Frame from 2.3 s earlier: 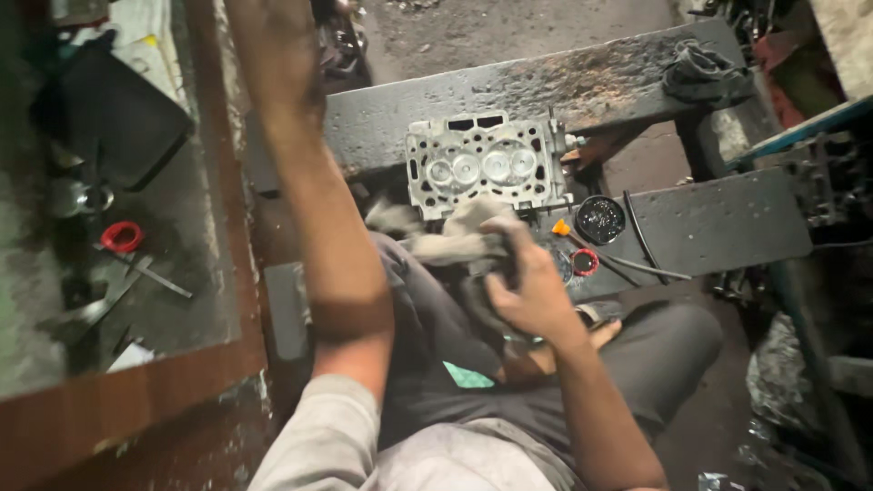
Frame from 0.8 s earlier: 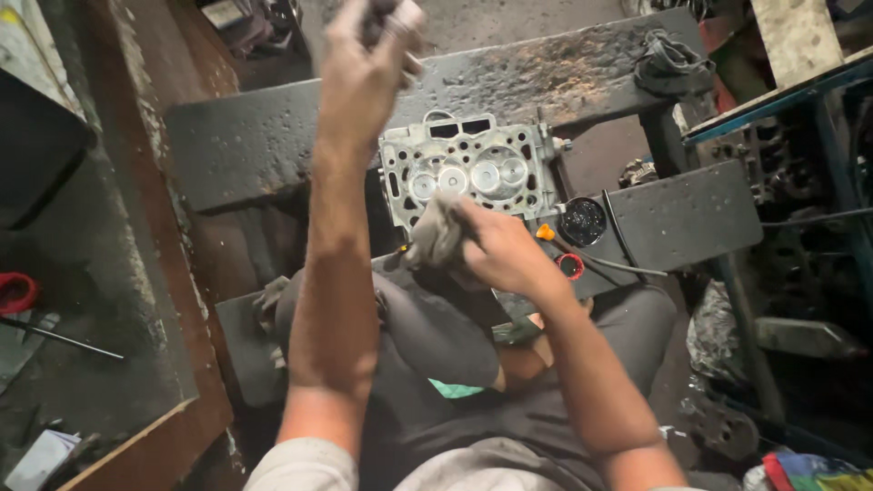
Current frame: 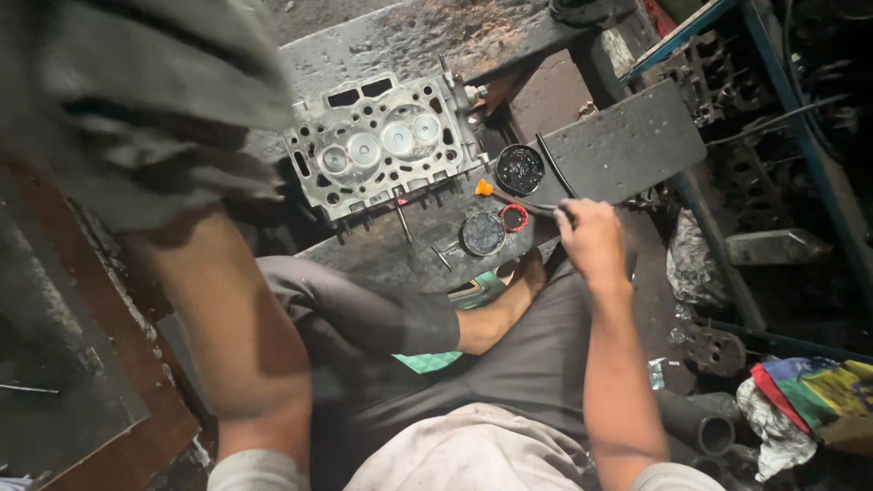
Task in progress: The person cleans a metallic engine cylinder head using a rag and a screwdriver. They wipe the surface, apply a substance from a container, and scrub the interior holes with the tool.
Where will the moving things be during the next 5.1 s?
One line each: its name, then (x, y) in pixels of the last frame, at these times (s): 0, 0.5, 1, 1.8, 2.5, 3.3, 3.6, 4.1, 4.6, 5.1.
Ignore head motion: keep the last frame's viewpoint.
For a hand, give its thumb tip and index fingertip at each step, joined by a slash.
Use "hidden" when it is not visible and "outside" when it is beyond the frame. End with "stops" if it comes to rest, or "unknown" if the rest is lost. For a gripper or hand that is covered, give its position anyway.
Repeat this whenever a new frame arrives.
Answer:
grey cloth rag: (157, 102) (137, 109) (528, 267) (434, 368) (410, 292) (332, 224) (394, 345) (424, 331) (414, 313) (413, 317)
valve lapping stick with orange suction cup: (525, 203) (528, 198) hidden hidden hidden (424, 124) (356, 129) (351, 134) (353, 126) (363, 122)
left hand: (169, 27)/outside (179, 55)/(144, 0) (480, 232)/(500, 164) (385, 351)/(389, 310) (382, 281)/(367, 262) (370, 307)/(366, 298) (430, 354)/(433, 334) (437, 291)/(432, 284) (429, 282)/(412, 269) (431, 287)/(415, 273)
right hand: (554, 213)/(559, 203) (558, 217)/(562, 210) (570, 257)/(578, 236) (468, 404)/(437, 389) (502, 373)/(495, 345) outside/(501, 101) (329, 24)/(366, 77) (301, 84)/(357, 118) (320, 111)/(312, 100) (349, 100)/(340, 82)

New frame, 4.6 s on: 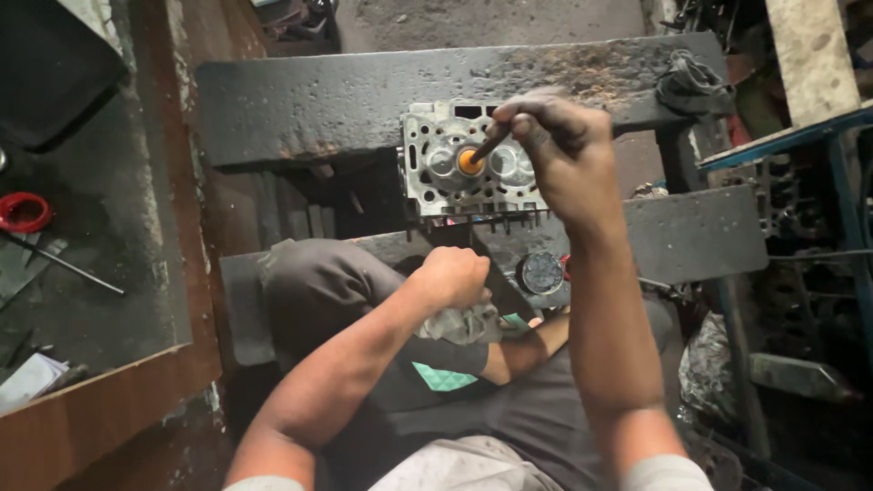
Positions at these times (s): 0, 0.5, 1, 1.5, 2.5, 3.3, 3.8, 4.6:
grey cloth rag: (461, 323) (459, 327) (456, 323) (456, 324) (467, 307) (495, 308) (514, 330) (514, 330)
valve lapping stick with orange suction cup: (492, 139) (499, 136) (495, 138) (505, 130) (486, 158) (686, 311) (660, 284) hidden
metal engine valve: (469, 161) (469, 161) (471, 158) (478, 153) (465, 155) (586, 292) (535, 286) (544, 289)
left hand: (486, 300)/(471, 282) (487, 304)/(472, 287) (486, 299)/(470, 284) (488, 299)/(471, 285) (482, 300)/(489, 275) (512, 264)/(508, 281) (543, 316)/(527, 303) (569, 327)/(584, 300)
right hand: (511, 121)/(502, 110) (523, 119)/(517, 101) (506, 132)/(498, 123) (505, 124)/(514, 116) (480, 155)/(481, 136) (662, 274)/(636, 286) (592, 272)/(575, 285) (624, 292)/(601, 301)

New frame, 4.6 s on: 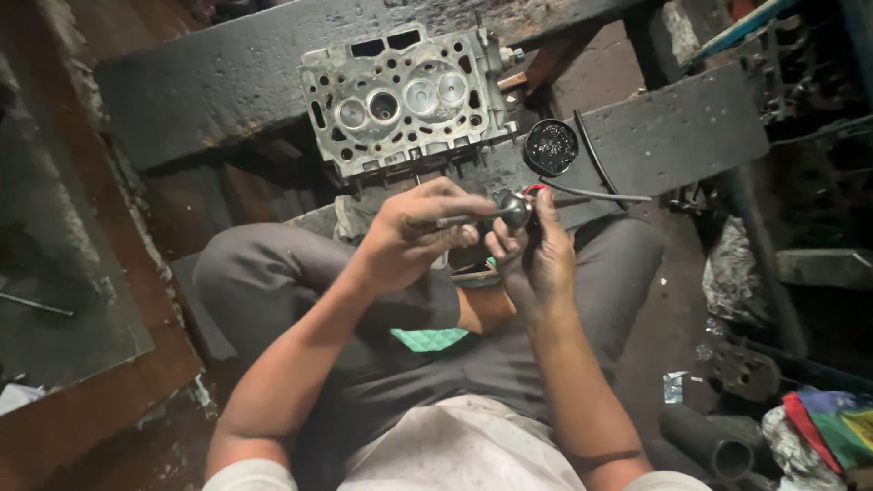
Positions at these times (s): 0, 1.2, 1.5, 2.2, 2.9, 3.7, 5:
grey cloth rag: (355, 221) (374, 215) (419, 200) (455, 205) (456, 220) (430, 213) (375, 90)
metal engine valve: (484, 213) (328, 55) (342, 50) (447, 121) (442, 118) (399, 103) (215, 5)
left hand: (473, 237)/(484, 205) (320, 11)/outside (340, 30)/(347, 2) (465, 109)/(449, 89) (445, 119)/(454, 92) (397, 98)/(417, 67) outside
right hand: (549, 194)/(527, 209) (429, 253)/(429, 231) (484, 208)/(464, 182) (486, 193)/(494, 159) (483, 198)/(482, 159) (475, 176)/(457, 164) (394, 101)/(406, 103)

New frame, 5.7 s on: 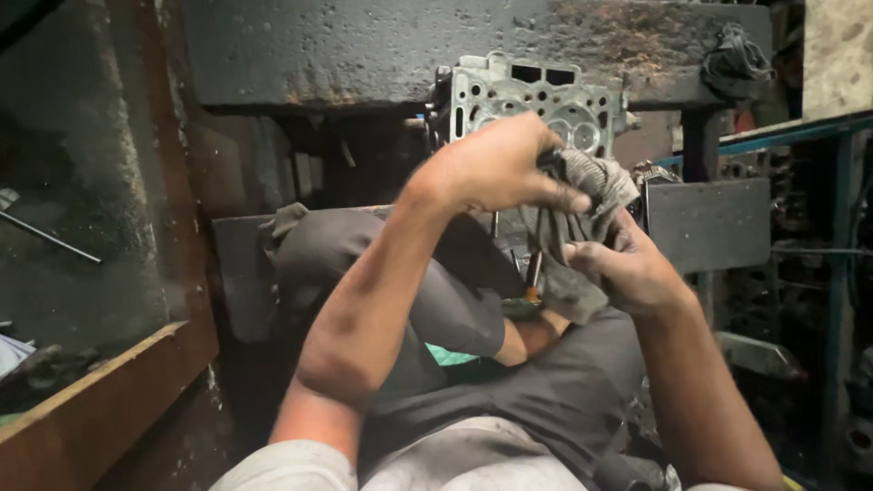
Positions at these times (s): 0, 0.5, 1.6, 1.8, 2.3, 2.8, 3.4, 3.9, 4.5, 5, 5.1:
grey cloth rag: (573, 225) (741, 166) (464, 227) (450, 233) (549, 272) stops
metal engine valve: (552, 166) hidden (449, 49) (463, 58) hidden hidden (550, 108) (612, 116) (712, 294) (719, 319) (724, 324)
left hand: (594, 187)/(584, 149) (580, 59)/(522, 15) outside (458, 5)/(441, 16) (445, 35)/(435, 37) (471, 49)/(460, 52) (518, 59)/(509, 49) (637, 133)/(623, 99) (709, 304)/(732, 301) (721, 341)/(741, 329) (724, 352)/(749, 335)
right hand: (575, 240)/(562, 185) (749, 181)/(736, 156) (517, 220)/(492, 236) (465, 252)/(465, 245) (517, 309)/(528, 278) (543, 317)/(563, 271) (546, 319)/(560, 275) (618, 353)/(645, 276) (588, 361)/(717, 324) (617, 366)/(695, 318) (614, 362)/(703, 320)

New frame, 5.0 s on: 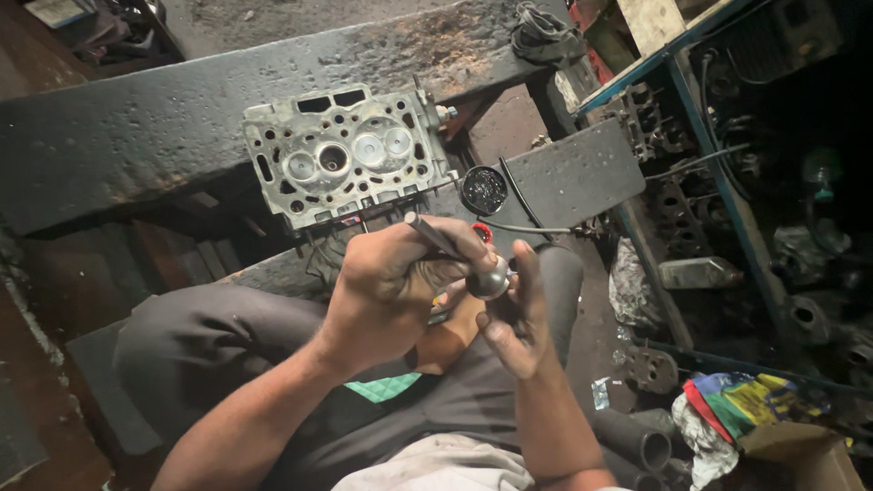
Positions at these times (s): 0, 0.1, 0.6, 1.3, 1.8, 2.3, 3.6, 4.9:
metal engine valve: (457, 252) (460, 254) (465, 262) (465, 251) (467, 249) (470, 244) (460, 240) (356, 170)
left hand: (470, 269)/(473, 253) (475, 277)/(476, 255) (473, 272)/(482, 258) (458, 254)/(474, 238) (466, 253)/(476, 237) (476, 261)/(477, 241) (479, 252)/(462, 237) (387, 179)/(368, 191)
right hand: (485, 323)/(508, 254) (483, 320)/(511, 253) (475, 315)/(523, 258) (486, 306)/(526, 246) (474, 291)/(514, 264) (481, 294)/(530, 270) (473, 289)/(513, 264) (513, 271)/(496, 226)

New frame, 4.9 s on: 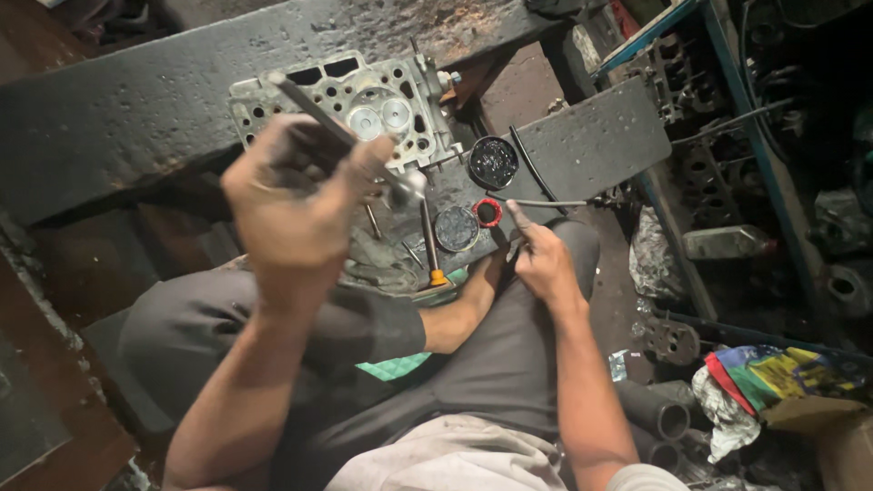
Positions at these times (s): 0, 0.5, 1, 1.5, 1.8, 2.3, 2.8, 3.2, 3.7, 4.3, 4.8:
metal engine valve: (348, 136) (335, 132) (342, 132) (364, 142) (432, 174) (451, 202) stops
left hand: (382, 145)/(363, 160) (367, 134)/(345, 146) (376, 137)/(352, 153) (395, 147)/(375, 150) (445, 190)/(441, 174) (458, 218)/(465, 195) (452, 212)/(465, 191) (462, 217)/(455, 201) (445, 213)/(460, 207) (451, 211)/(466, 197) (461, 214)/(464, 198)
right hand: (527, 245)/(510, 197) (510, 248)/(485, 208) (511, 247)/(485, 210) (506, 249)/(492, 197) (491, 284)/(524, 210) (492, 305)/(518, 227) (499, 300)/(508, 215) (500, 305)/(504, 219) (493, 290)/(498, 227) (486, 275)/(517, 225) (477, 274)/(488, 236)

